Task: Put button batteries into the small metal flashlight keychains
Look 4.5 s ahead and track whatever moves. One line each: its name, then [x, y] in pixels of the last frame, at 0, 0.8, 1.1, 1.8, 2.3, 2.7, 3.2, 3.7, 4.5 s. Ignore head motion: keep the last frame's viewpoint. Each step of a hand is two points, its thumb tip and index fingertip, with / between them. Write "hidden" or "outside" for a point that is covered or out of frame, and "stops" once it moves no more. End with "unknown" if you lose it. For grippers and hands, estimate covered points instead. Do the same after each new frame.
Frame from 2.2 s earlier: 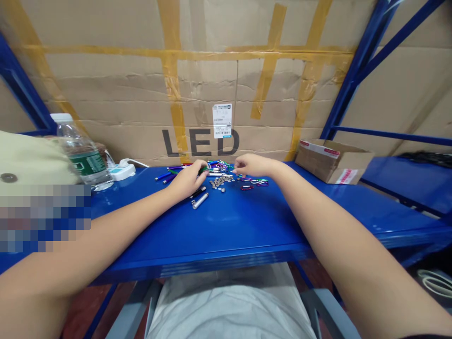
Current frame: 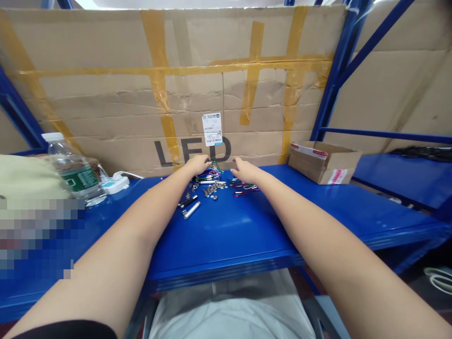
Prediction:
left hand: [211, 162]/[210, 163] [192, 192]/[191, 193] [195, 189]/[193, 186] [197, 192]/[199, 190] stops
right hand: [232, 169]/[233, 162] [215, 194]/[215, 194] [208, 195]/[207, 196] [210, 187]/[209, 188] [205, 185]/[203, 185] [214, 186]/[210, 185] [218, 194]/[215, 195] [214, 190]/[212, 190] [205, 186]/[202, 185]

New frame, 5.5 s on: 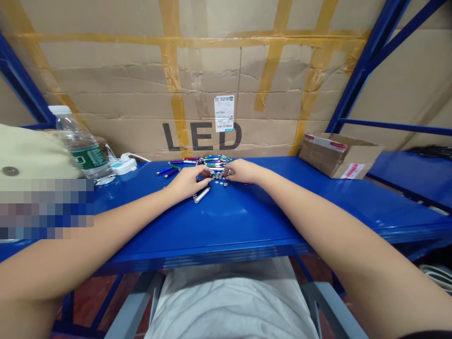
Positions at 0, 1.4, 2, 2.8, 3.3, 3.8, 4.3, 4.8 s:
dark metal flashlight keychain: [205, 174] [204, 174] [204, 174] [204, 174] [196, 165] [203, 172] stops
left hand: [210, 180]/[211, 176] [209, 179]/[211, 175] [209, 179]/[211, 176] [209, 179]/[211, 176] [202, 168]/[202, 164] [207, 178]/[210, 174] stops
right hand: [228, 179]/[224, 178] [218, 172]/[215, 173] [218, 173]/[212, 174] [219, 169]/[214, 171] [225, 184]/[221, 182] [215, 171]/[220, 165] [214, 175]/[219, 171] [213, 172]/[212, 172]

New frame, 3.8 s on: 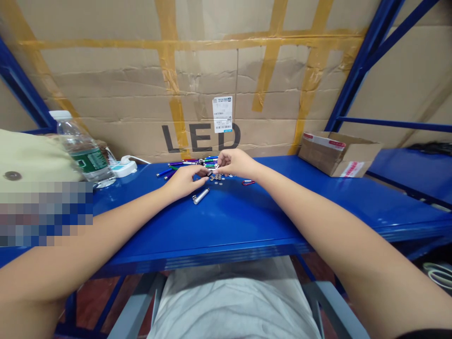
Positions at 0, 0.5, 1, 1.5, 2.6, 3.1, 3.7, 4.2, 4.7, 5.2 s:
dark metal flashlight keychain: [203, 173] [203, 174] [203, 173] [203, 173] [202, 166] [204, 167] [208, 165] [208, 167] stops
left hand: [206, 179]/[209, 175] [207, 178]/[211, 175] [207, 177]/[209, 173] [206, 177]/[209, 174] [205, 167]/[207, 165] [204, 171]/[205, 170] [205, 166]/[206, 169] [209, 172]/[210, 168] [208, 170]/[212, 168] [211, 172]/[214, 172]
right hand: [214, 172]/[219, 166] [213, 176]/[218, 172] [212, 173]/[212, 172] [214, 170]/[213, 175] [213, 165]/[218, 171] [211, 164]/[217, 175] [211, 162]/[215, 168] [210, 161]/[218, 175] [213, 160]/[218, 172] [214, 161]/[217, 170]

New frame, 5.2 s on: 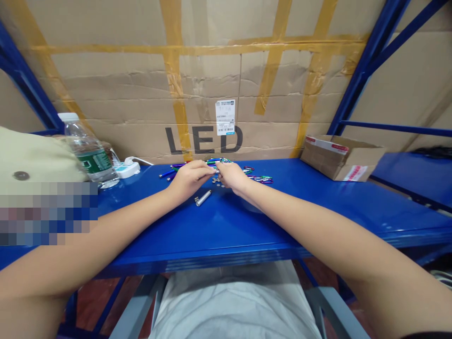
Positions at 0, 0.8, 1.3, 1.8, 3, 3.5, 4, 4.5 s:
dark metal flashlight keychain: [214, 169] [211, 169] [211, 169] [210, 168] [213, 166] [211, 168] [214, 166] [248, 171]
left hand: [214, 174]/[217, 174] [211, 172]/[210, 169] [209, 174]/[210, 173] [210, 170]/[210, 167] stops
right hand: [217, 163]/[219, 172] [216, 170]/[219, 175] [213, 168]/[216, 175] [219, 169]/[218, 170] [214, 162]/[217, 175] [216, 169]/[217, 175] [218, 166]/[221, 173] [254, 172]/[252, 171]

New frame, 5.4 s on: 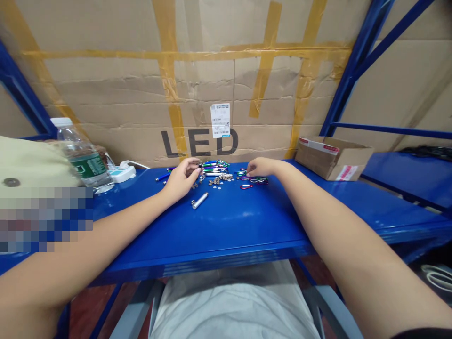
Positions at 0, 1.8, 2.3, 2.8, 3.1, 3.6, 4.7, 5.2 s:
black flashlight keychain with green clip: hidden hidden hidden hidden hidden [190, 166] [209, 173] [209, 175]
left hand: [200, 170]/[200, 162] [203, 173]/[205, 165] [202, 173]/[206, 166] [204, 174]/[206, 165] [203, 174]/[206, 166] [199, 165]/[197, 159] [213, 176]/[213, 181] [213, 178]/[206, 189]
right hand: [249, 175]/[248, 175] [229, 173]/[223, 173] [228, 168]/[222, 170] [232, 167]/[232, 169] [234, 164]/[233, 166] [219, 158]/[218, 158] [216, 175]/[216, 176] [218, 177]/[219, 176]

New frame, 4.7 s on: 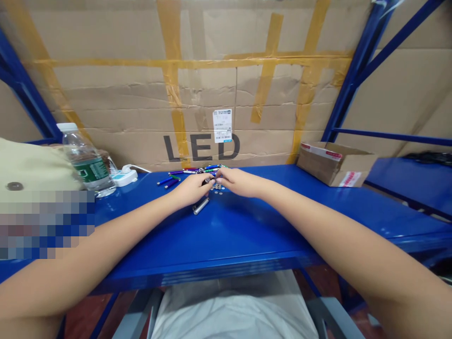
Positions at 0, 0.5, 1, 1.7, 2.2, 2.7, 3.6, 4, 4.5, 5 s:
left hand: [215, 182]/[215, 186] [215, 183]/[208, 195] [219, 185]/[211, 195] [223, 189]/[211, 198] [221, 198]/[209, 201] [218, 198]/[211, 197] [211, 201]/[210, 200] [209, 199]/[212, 198] [210, 199]/[208, 193] [210, 183]/[206, 187]
right hand: [219, 180]/[218, 181] [221, 183]/[221, 181] [220, 180]/[223, 184] [224, 165]/[223, 178] [217, 178]/[221, 176] [215, 181]/[218, 180] [216, 184]/[220, 185] [217, 186]/[220, 188] [216, 186]/[220, 187] [225, 172]/[226, 177]

